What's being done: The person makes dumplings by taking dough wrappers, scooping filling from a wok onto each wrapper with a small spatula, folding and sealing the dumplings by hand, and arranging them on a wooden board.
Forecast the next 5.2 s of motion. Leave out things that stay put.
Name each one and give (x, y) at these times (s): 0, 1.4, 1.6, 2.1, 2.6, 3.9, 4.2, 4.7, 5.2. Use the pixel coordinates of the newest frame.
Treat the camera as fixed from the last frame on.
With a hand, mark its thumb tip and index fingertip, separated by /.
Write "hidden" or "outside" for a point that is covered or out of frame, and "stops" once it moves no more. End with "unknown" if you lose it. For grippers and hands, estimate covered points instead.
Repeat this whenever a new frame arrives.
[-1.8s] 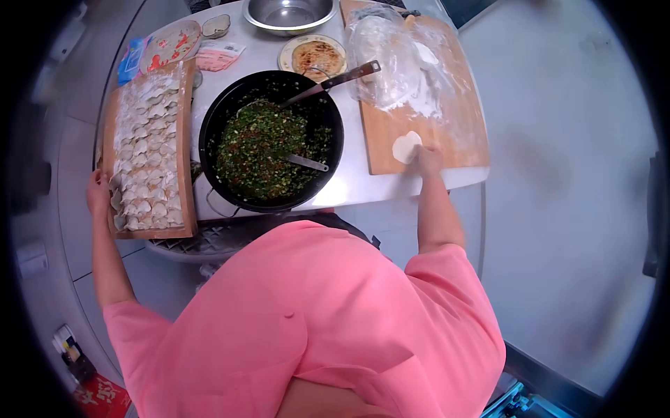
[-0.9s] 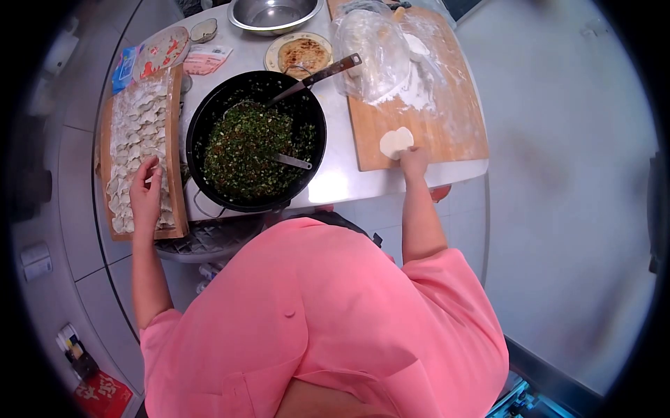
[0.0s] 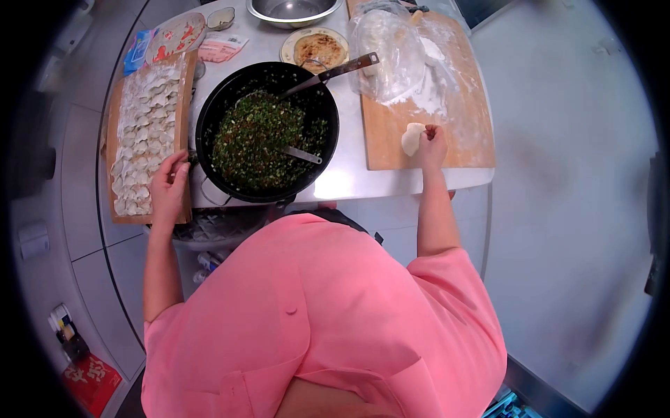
round white dough wrapper: (415, 133) (229, 183) (211, 195) (228, 203) (247, 164) (222, 157) (223, 156) (219, 154) (225, 160)
small metal filling spatula: (303, 155) (288, 150) (294, 152) (279, 155) (259, 146) (260, 140) (262, 141) (287, 148) hidden
left hand: (185, 166)/(184, 152) (225, 176)/(235, 166) (202, 188)/(208, 177) (216, 197)/(225, 185) (225, 154)/(240, 144) (201, 146)/(217, 136) (208, 148)/(223, 136) (197, 148)/(213, 134) (209, 151)/(227, 136)
right hand: (425, 133)/(428, 128) (302, 154)/(301, 148) (298, 144)/(298, 142) (285, 154)/(286, 157) (271, 147)/(268, 148) (275, 143)/(270, 144) (277, 145)/(272, 145) (293, 152)/(295, 144) (254, 173)/(226, 143)

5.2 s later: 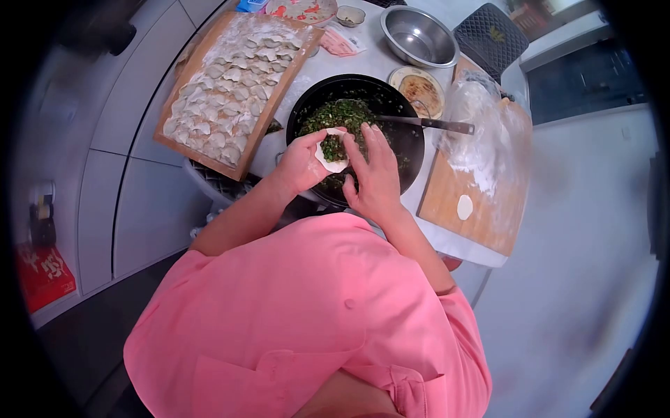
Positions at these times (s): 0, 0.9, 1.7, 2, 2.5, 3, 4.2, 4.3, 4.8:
round white dough wrapper: (334, 150) (342, 164) (348, 168) (352, 162) (350, 160) (345, 178) (194, 66) (197, 68) hidden
left hand: (326, 134)/(347, 131) (346, 160)/(362, 151) (341, 157)/(357, 155) (346, 169)/(364, 145) (349, 150)/(361, 131) (351, 157)/(370, 149) (193, 63)/(192, 64) (195, 66)/(194, 66) (191, 70)/(194, 68)
right hand: (356, 177)/(350, 138) (351, 160)/(354, 153) (339, 183)/(337, 163) (350, 156)/(336, 157) (365, 144)/(341, 176) (354, 157)/(342, 179) (361, 167)/(370, 153) (362, 167)/(372, 154) (368, 166)/(378, 155)

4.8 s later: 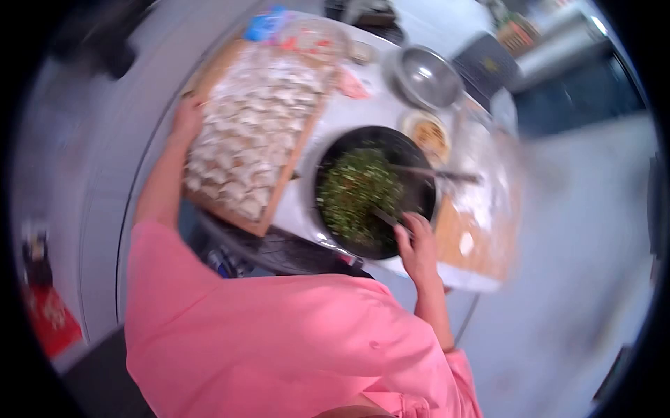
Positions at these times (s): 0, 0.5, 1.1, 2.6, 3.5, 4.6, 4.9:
round white dough wrapper: (466, 243) (466, 243) (467, 244) (326, 242) (363, 214) (364, 199) (363, 198)
small metal filling spatula: (389, 219) (389, 219) (389, 219) (411, 203) (389, 212) (376, 197) (375, 204)
left hand: (200, 105)/(202, 103) (215, 116)/(212, 104) (422, 249)/(423, 236) (319, 236)/(328, 226) (357, 204)/(366, 199) (342, 179)/(367, 179) (341, 179)/(366, 181)
right hand: (400, 229)/(407, 217) (452, 250)/(454, 249) (473, 246)/(475, 246) (423, 204)/(422, 204) (399, 223)/(391, 216) (398, 229)/(391, 210) (399, 231)/(391, 211)

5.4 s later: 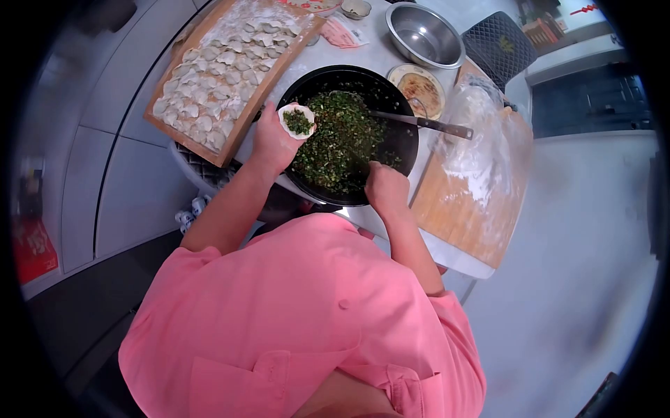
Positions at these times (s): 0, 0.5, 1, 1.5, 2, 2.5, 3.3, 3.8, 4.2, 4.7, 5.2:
round white dough wrapper: (297, 121) (296, 135) (320, 142) (300, 131) (327, 152) (336, 156) (340, 163) (344, 170) (349, 172) (344, 185) (343, 189)
small metal filling spatula: (372, 158) (352, 159) (334, 148) (350, 158) hidden hidden hidden hidden hidden hidden hidden
left hand: (288, 108)/(301, 102) (280, 115)/(297, 112) (296, 118)/(327, 119) (270, 112)/(303, 111) (298, 122)/(335, 131) (311, 122)/(348, 134) (333, 145)/(358, 147) (357, 173)/(363, 164) (343, 162)/(358, 159) (345, 185)/(359, 174) (345, 166)/(365, 156)
right hand: (375, 176)/(373, 165) (369, 169)/(361, 165) (355, 180)/(348, 157) (365, 181)/(362, 164) (345, 176)/(342, 162) (348, 181)/(351, 169) (353, 177)/(355, 168) (359, 170)/(362, 164) (371, 166)/(375, 156) (348, 174)/(334, 185) (355, 165)/(334, 194)

